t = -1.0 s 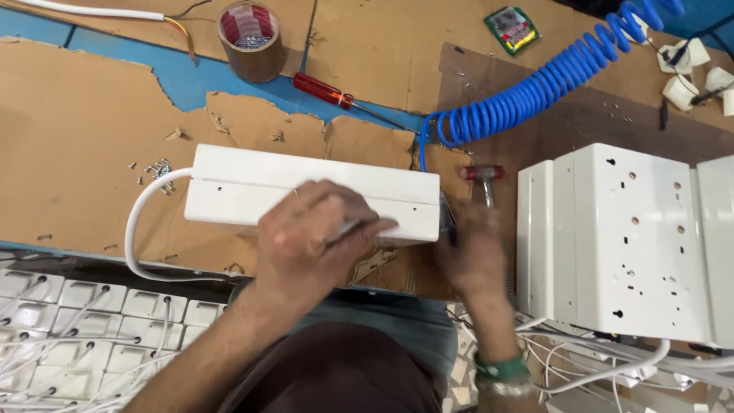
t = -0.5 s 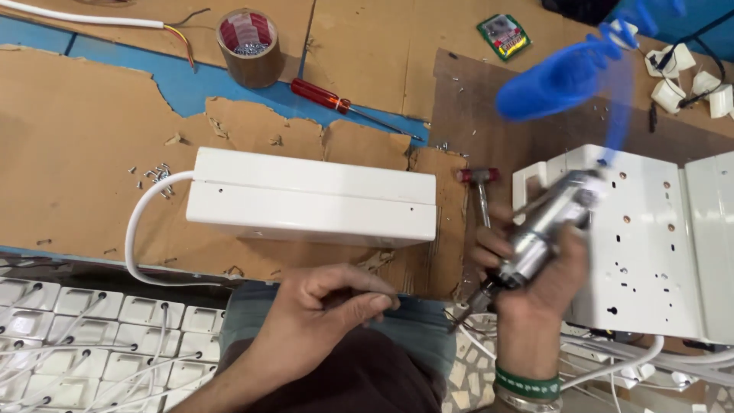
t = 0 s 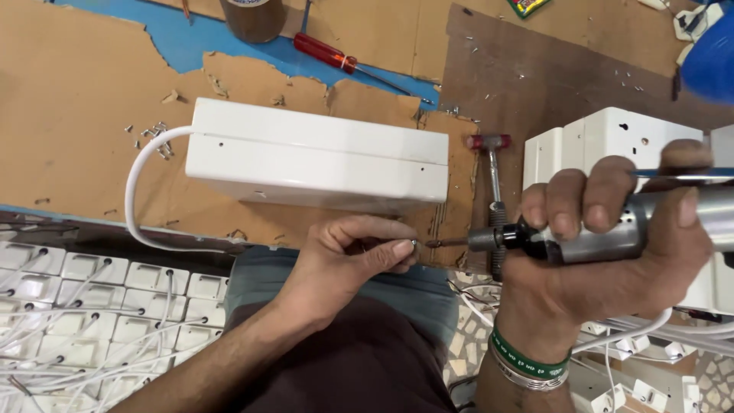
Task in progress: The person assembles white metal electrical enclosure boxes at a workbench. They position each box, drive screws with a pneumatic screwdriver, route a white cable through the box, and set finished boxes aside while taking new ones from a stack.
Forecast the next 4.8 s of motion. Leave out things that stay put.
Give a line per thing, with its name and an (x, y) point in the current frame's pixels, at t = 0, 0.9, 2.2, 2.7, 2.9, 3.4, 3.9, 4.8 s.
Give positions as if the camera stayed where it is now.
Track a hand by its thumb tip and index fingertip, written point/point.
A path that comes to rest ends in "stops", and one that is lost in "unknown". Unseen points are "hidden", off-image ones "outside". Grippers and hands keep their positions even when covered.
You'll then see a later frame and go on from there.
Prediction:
silver pneumatic screwdriver: (614, 229) (620, 230) (568, 147) (557, 146) (541, 145) (538, 150) (546, 145) hidden
blue coiled air hose: (709, 63) outside outside outside outside outside outside hidden
left hand: (399, 249)/(409, 237) (417, 248)/(421, 229) (417, 195)/(416, 115) (422, 214)/(402, 153) (417, 195)/(402, 171) (417, 195)/(402, 172) (418, 213)/(405, 167) (123, 154)/(121, 148)
right hand: (668, 202)/(636, 176) (679, 227)/(650, 164) (520, 143)/(540, 83) (482, 136)/(498, 104) (471, 140)/(485, 109) (467, 141)/(491, 108) (467, 135)/(490, 104) unknown

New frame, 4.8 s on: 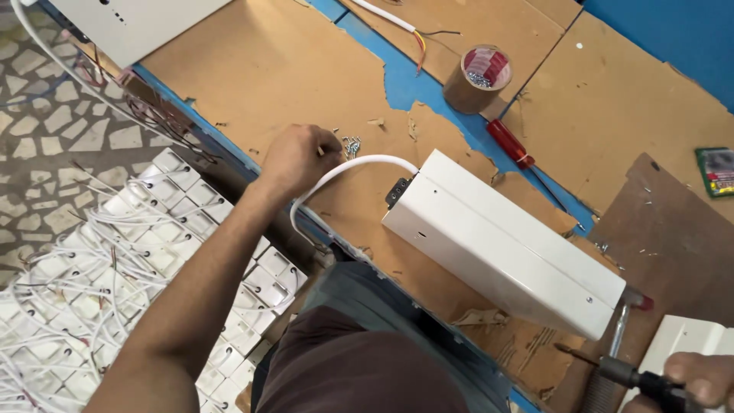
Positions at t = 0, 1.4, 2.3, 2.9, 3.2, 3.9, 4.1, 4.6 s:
silver pneumatic screwdriver: hidden (606, 291) (588, 263) (587, 219) (562, 234) (546, 229) (550, 217) (537, 209)
small silver screw: hidden (436, 259) (428, 254) (438, 219) (421, 216) (445, 228) (445, 225) (430, 219)
left hand: (336, 155)/(336, 150) (425, 268)/(436, 252) (429, 261)/(430, 223) (443, 226)/(419, 158) (466, 250)/(443, 167) (465, 224)/(442, 212) stops

